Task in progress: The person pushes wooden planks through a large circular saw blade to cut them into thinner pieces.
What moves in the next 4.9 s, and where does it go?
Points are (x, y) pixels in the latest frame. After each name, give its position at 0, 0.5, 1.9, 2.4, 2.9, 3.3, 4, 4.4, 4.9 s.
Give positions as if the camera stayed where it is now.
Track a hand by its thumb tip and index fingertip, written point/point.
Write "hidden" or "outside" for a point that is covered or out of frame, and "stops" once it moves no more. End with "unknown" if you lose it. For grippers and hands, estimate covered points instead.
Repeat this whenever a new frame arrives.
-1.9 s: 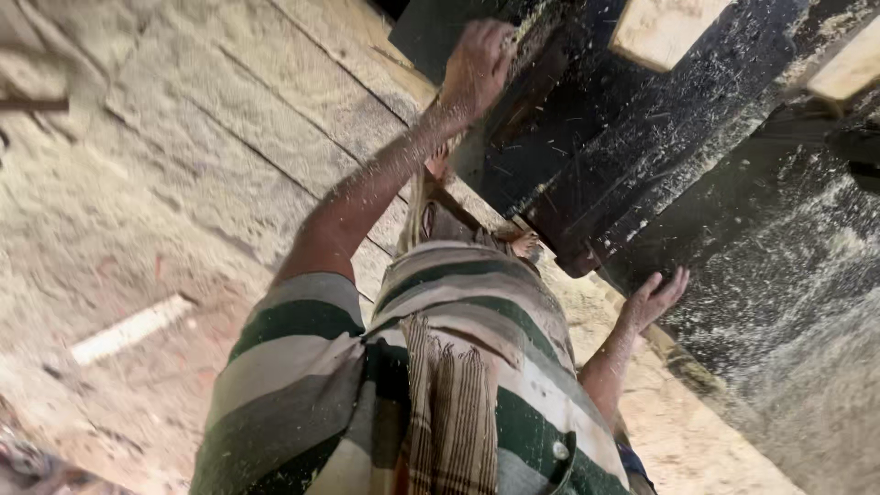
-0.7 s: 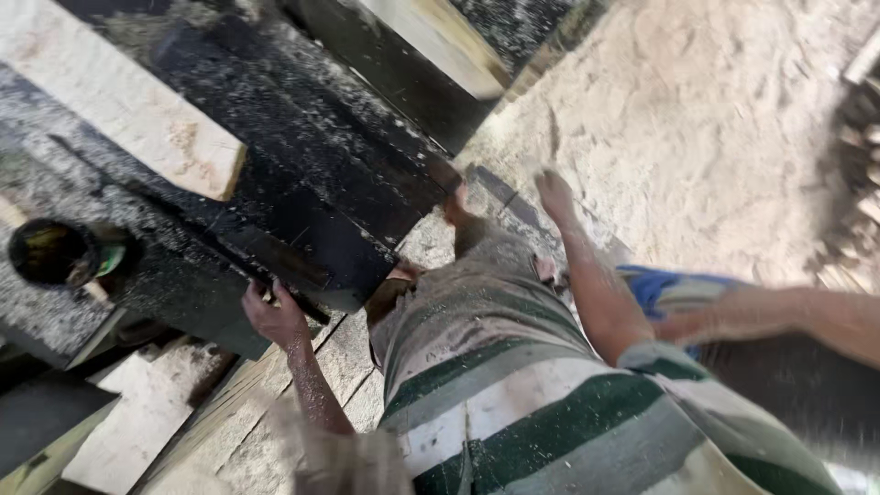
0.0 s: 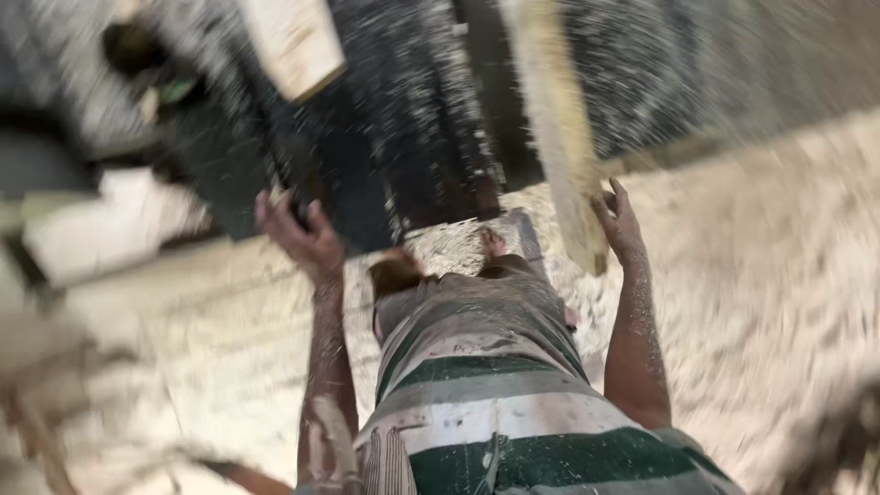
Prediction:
long pale wooden plank: (555, 131) (525, 182) (499, 165) stops
thin orange-brown wooden stick: hidden (143, 355) (216, 309) (429, 180) (430, 133) (426, 123) (418, 91) (419, 100) (397, 224)
left hand: (310, 201)/(289, 196) (263, 329)/(232, 329) (242, 321)/(240, 325) (448, 214)/(442, 210) (445, 150)/(455, 156) (434, 137)/(448, 147) (425, 103)/(446, 109) (426, 109)/(451, 126) (424, 248)/(425, 248)
right hand: (594, 201)/(613, 181) (495, 241)/(559, 215) (381, 312)/(398, 251) (460, 243)/(453, 213) (461, 173)/(443, 158) (455, 164)/(440, 146) (459, 143)/(449, 119) (448, 138)/(455, 109) (460, 263)/(465, 228)

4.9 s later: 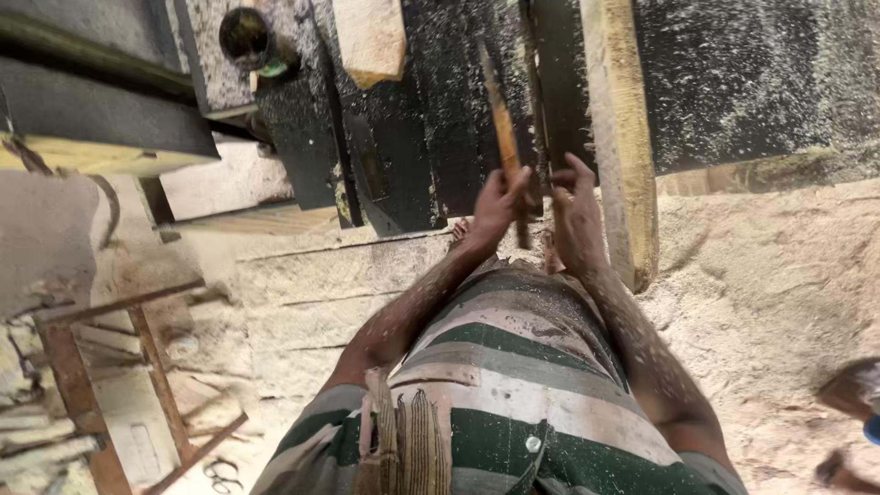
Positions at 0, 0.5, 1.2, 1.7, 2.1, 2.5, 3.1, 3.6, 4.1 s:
long pale wooden plank: (619, 138) (658, 80) (676, 66) (601, 150) (583, 151) (586, 176) (582, 275) (570, 280) (575, 254)
thin orange-brown wooden stick: (505, 138) (345, 169) (342, 136) (310, 146) (311, 273) stops
left hand: (523, 168)/(522, 174) (375, 205)/(346, 200) (344, 163)/(340, 160) (324, 176)/(311, 170) (549, 265)/(527, 240) (561, 270)/(566, 264) (546, 471)/(519, 445) (532, 449)/(520, 430) (537, 440)/(524, 418)
right hand: (558, 184)/(572, 158) (554, 217)/(567, 201) (547, 207)/(562, 192) (602, 209)/(643, 191) (585, 196)/(585, 196) (572, 222)/(571, 218) (520, 303)/(563, 274) (505, 293)/(543, 260) (505, 285)/(540, 251)

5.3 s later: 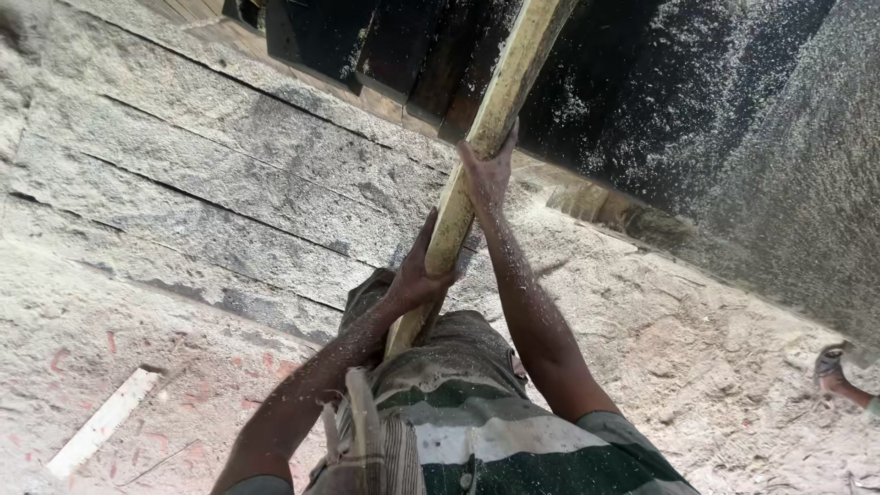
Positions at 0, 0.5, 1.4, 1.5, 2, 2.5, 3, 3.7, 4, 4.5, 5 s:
long pale wooden plank: (476, 165) (477, 151) (472, 141) (470, 142) (477, 119) (463, 39) outside outside outside outside outside
left hand: (461, 274)/(432, 209) (467, 238)/(440, 176) (474, 222)/(437, 157) (472, 222)/(433, 157) (460, 265)/(441, 198) (439, 205)/(414, 139) (440, 126)/(427, 46) (452, 92)/(423, 27) (446, 92)/(418, 34) (449, 49)/outside (456, 13)/outside
right hand: (457, 141)/(522, 118) (472, 101)/(536, 83) (464, 101)/(538, 65) (445, 143)/(514, 100) (429, 177)/(487, 144) (402, 137)/(471, 102) (426, 56)/(484, 34) (417, 21)/outside (418, 37)/(487, 11) (431, 4)/outside outside

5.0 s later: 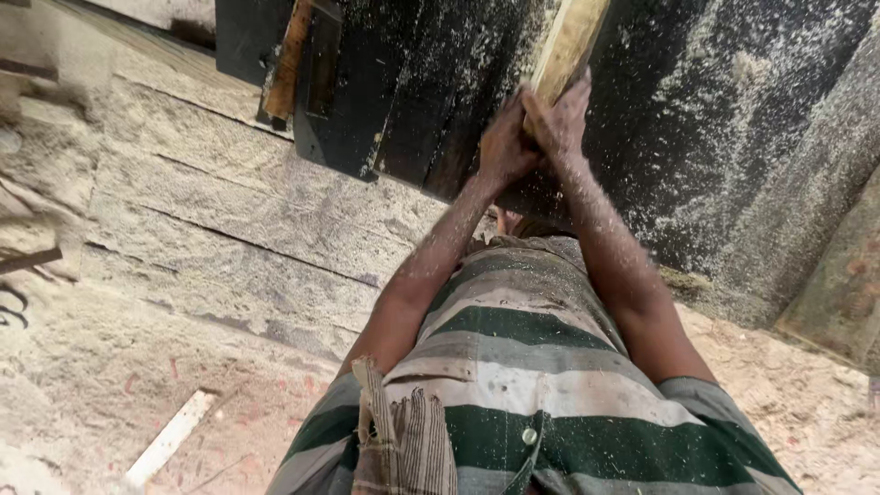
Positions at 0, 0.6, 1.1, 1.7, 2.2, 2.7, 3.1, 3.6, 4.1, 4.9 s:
long pale wooden plank: (567, 55) (552, 52) (544, 59) (544, 59) (544, 59) (544, 59) (544, 59) (544, 59) (595, 242) (512, 267)
left hand: (546, 149)/(521, 88) (556, 87)/(517, 30) (538, 103)/(490, 44) (477, 124)/(457, 84) (479, 127)/(461, 93) (457, 176)/(445, 148) (427, 315)/(406, 327) (421, 309)/(415, 311) (480, 305)/(470, 294) (480, 394)/(465, 367)
right hand: (525, 91)/(589, 71) (558, 214)/(591, 169) (556, 222)/(588, 177) (557, 225)/(592, 177) (563, 224)/(595, 180) (565, 229)/(596, 187) (580, 230)/(614, 187) (658, 206)/(692, 202) (581, 249)/(612, 225) (501, 260)/(531, 244)

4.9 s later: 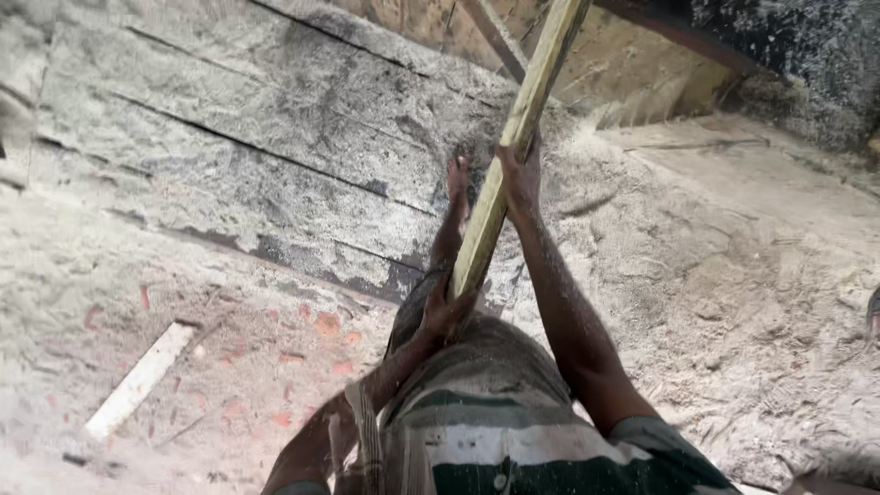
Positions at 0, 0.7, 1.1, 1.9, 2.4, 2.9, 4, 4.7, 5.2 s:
long pale wooden plank: (514, 151) (544, 163) (549, 160) (559, 154) (589, 65) outside outside outside outside
left hand: (475, 291)/(459, 267) (498, 301)/(482, 275) (505, 294)/(486, 266) (518, 277)/(501, 253) (538, 244)/(514, 183) (574, 111)/(560, 38) (632, 6)/outside outside outside
right hand: (502, 144)/(536, 130) (529, 152)/(565, 129) (535, 143)/(570, 118) (518, 201)/(551, 165) (522, 182)/(552, 148) (551, 34)/(584, 28) (599, 113)/(600, 80) (584, 153)/(602, 111) (598, 139)/(607, 100)

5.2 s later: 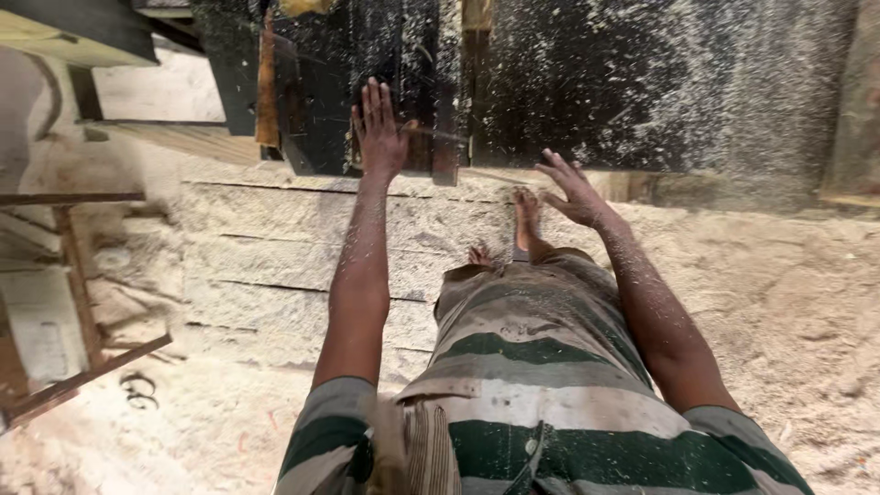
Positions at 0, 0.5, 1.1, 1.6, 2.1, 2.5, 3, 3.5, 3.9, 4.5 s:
long pale wooden plank: (477, 14) hidden hidden (573, 68) (580, 151) (553, 194) (539, 229) (554, 204) (572, 144) (573, 59)
left hand: (415, 120)/(382, 83) (414, 115)/(376, 81) (426, 206)/(398, 189) (416, 287)/(406, 295) (492, 232)/(493, 228) (533, 276)/(531, 272) (534, 333)/(529, 336) (533, 309)/(526, 301) (569, 247)/(543, 213) (571, 125)/(546, 91)
right hand: (540, 198)/(536, 165) (540, 186)/(534, 156) (559, 163)/(560, 137) (598, 104)/(648, 83) (579, 185)/(612, 169) (559, 280)/(576, 253) (561, 325)/(573, 293) (566, 306)/(577, 280) (580, 241)/(591, 209) (588, 112)/(596, 75)

